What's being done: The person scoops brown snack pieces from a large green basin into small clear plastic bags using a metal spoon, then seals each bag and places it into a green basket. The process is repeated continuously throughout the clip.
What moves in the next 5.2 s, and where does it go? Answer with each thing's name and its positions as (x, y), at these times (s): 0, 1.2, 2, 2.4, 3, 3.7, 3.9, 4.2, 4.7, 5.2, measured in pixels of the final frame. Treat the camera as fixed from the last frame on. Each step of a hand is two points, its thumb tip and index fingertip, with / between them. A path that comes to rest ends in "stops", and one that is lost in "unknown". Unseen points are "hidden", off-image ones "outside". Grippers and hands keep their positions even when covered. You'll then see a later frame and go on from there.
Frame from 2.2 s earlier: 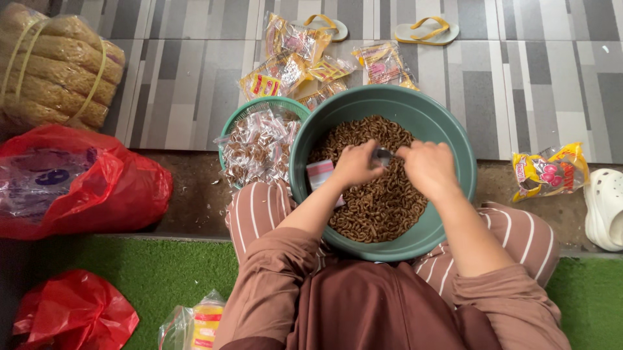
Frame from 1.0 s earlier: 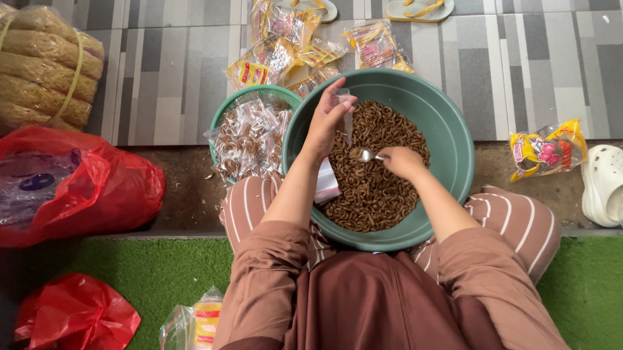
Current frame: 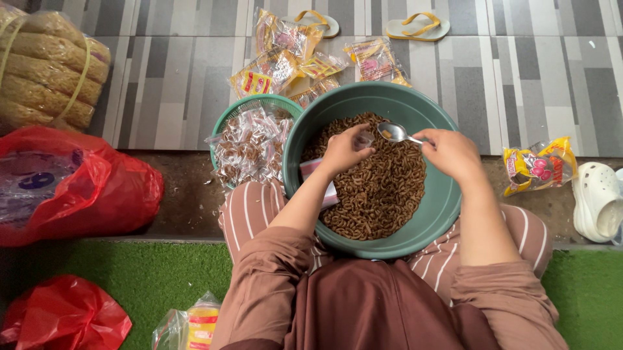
metal spoon: (408, 137) (425, 180) stops
small clear zip bag: (362, 143) (365, 130) (402, 147) (403, 136) (392, 128) (391, 132) (393, 135) (394, 142) (399, 143) (394, 149)
left hand: (372, 152)/(367, 125) (379, 142)/(366, 101) (397, 156)/(401, 153) (382, 143)/(391, 141) (383, 143)/(381, 144) (379, 139)/(383, 144) (381, 140)/(385, 142) (386, 147)/(387, 153) (388, 148)/(391, 148) (384, 149)/(390, 156)
right hand: (426, 148)/(417, 139) (403, 152)/(401, 137) (418, 134)/(415, 133) (428, 125)/(425, 123) (390, 145)/(388, 140) (387, 144)/(382, 142) (389, 142)/(381, 139) (401, 134)/(393, 134) (400, 135)/(392, 133) (402, 141)/(396, 140)

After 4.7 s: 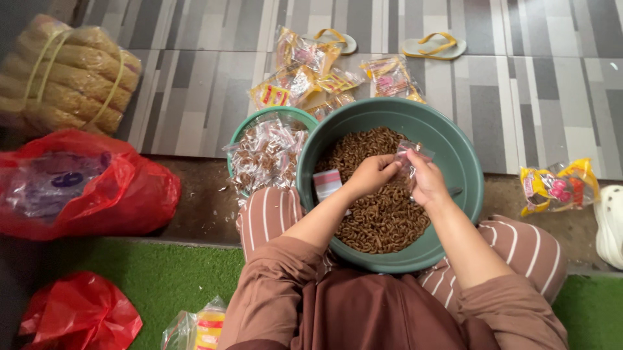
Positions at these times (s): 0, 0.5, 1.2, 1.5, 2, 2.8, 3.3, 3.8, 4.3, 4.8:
small clear zip bag: (411, 160) (406, 166) (397, 171) (395, 176) (407, 161) (409, 153) (398, 161) (400, 163) stops
left hand: (399, 165)/(403, 165) (395, 166)/(401, 173) (391, 164)/(391, 160) (390, 164)/(390, 167) (392, 164)/(400, 167) (396, 171)/(397, 167) (390, 159)/(392, 158) (393, 167)/(394, 159) stops
right hand: (412, 152)/(404, 150) (413, 159)/(407, 158) (400, 165)/(394, 164) (398, 165)/(391, 165) (414, 154)/(410, 153) (404, 166)/(401, 160) (405, 168)/(399, 164) (404, 165)/(399, 166) (402, 166)/(399, 164) (403, 165)/(395, 160)

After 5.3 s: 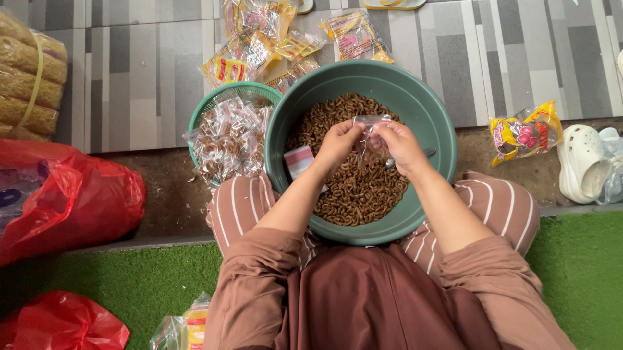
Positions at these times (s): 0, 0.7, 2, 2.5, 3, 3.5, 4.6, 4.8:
small clear zip bag: (371, 136) (364, 126) (344, 119) (254, 117) hidden hidden hidden hidden
small clear zip bag: hidden hidden hidden hidden (315, 172) (358, 143) (357, 118) (360, 117)
left hand: (362, 127)/(369, 129) (354, 116)/(353, 118) (330, 100)/(331, 103) (236, 80)/(236, 78) (239, 74)/(234, 68) (355, 143)/(354, 113) (368, 132)/(361, 132) (371, 134)/(366, 130)
right hand: (378, 126)/(372, 131) (378, 124)/(381, 115) (377, 128)/(383, 104) (332, 176)/(330, 167) (323, 169)/(326, 168) (360, 143)/(359, 142) (366, 139)/(368, 128) (369, 141)/(367, 125)

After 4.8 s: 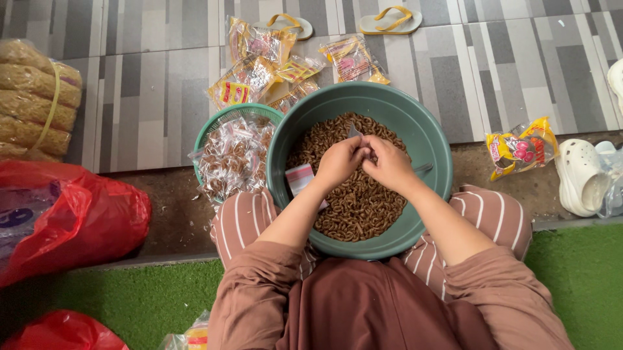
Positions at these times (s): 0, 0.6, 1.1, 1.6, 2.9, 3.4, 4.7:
metal spoon: (419, 170) (419, 170) (419, 170) (419, 170) (365, 179) (379, 161) (403, 131)
small clear zip bag: (357, 136) (357, 143) (369, 141) (339, 148) (341, 142) (341, 161) (348, 147)
left hand: (368, 152)/(364, 148) (368, 152)/(363, 154) (373, 166)/(371, 153) (344, 153)/(336, 141) (346, 154)/(339, 139) (339, 157)/(335, 152) (357, 146)/(353, 111)
right hand: (366, 159)/(364, 144) (379, 139)/(380, 136) (380, 153)/(373, 139) (384, 157)/(385, 133) (375, 181)/(367, 179) (393, 162)/(384, 160) (424, 139)/(415, 130)

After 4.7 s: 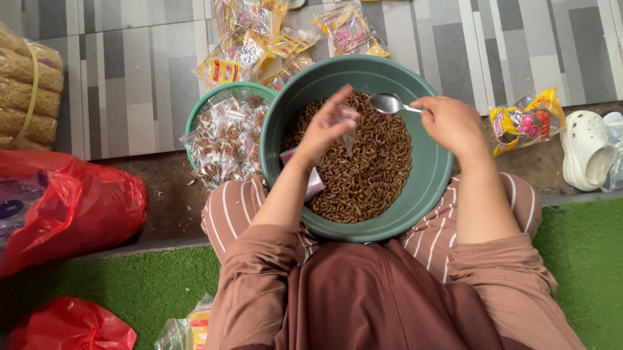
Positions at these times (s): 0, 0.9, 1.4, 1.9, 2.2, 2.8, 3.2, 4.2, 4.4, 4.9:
metal spoon: (402, 107) (392, 158) (397, 156) stops
small clear zip bag: (345, 126) (321, 119) (347, 114) (368, 121) (370, 116) (364, 120) (366, 121) (338, 102) (279, 91) (250, 120)
left hand: (354, 125)/(349, 87) (311, 104)/(325, 63) (367, 127)/(347, 82) (355, 113)/(372, 112) (370, 132)/(376, 123) (354, 112)/(354, 113) (358, 115)/(358, 116) (321, 89)/(320, 95) (264, 79)/(263, 83) (235, 78)/(230, 74)
right hand: (426, 115)/(416, 105) (406, 156)/(406, 158) (373, 119)/(367, 104) (385, 107)/(380, 106) (388, 104)/(384, 105) (380, 113)/(382, 106) (375, 118)/(372, 103) (372, 117)/(376, 92) (362, 127)/(365, 96) (333, 166)/(329, 156)

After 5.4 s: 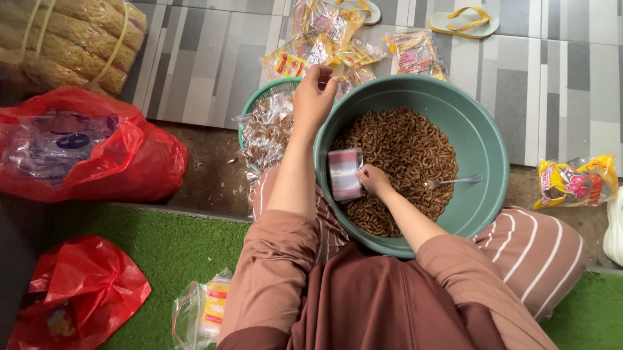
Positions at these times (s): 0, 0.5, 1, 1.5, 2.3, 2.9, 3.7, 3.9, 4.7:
metal spoon: (450, 182) (450, 182) (450, 182) (450, 182) (450, 182) (450, 182) (424, 165) (407, 177) (437, 164)
small clear zip bag: (350, 173) (386, 158) (434, 148) (418, 144) (406, 139) (403, 145) (403, 132) (403, 132) (392, 142)
left hand: (335, 78)/(329, 73) (388, 143)/(385, 109) (414, 146)/(410, 149) (422, 145)/(412, 146) (422, 158)/(417, 155) (406, 155)/(401, 138) (407, 145)/(400, 126) (407, 143)/(401, 126) (395, 156)/(388, 134)
right hand: (354, 172)/(361, 175) (399, 150)/(389, 145) (448, 136)/(442, 123) (419, 156)/(418, 151) (423, 156)/(412, 141) (427, 140)/(421, 143) (429, 168)/(418, 166) (408, 184)/(396, 182) (438, 170)/(425, 165)

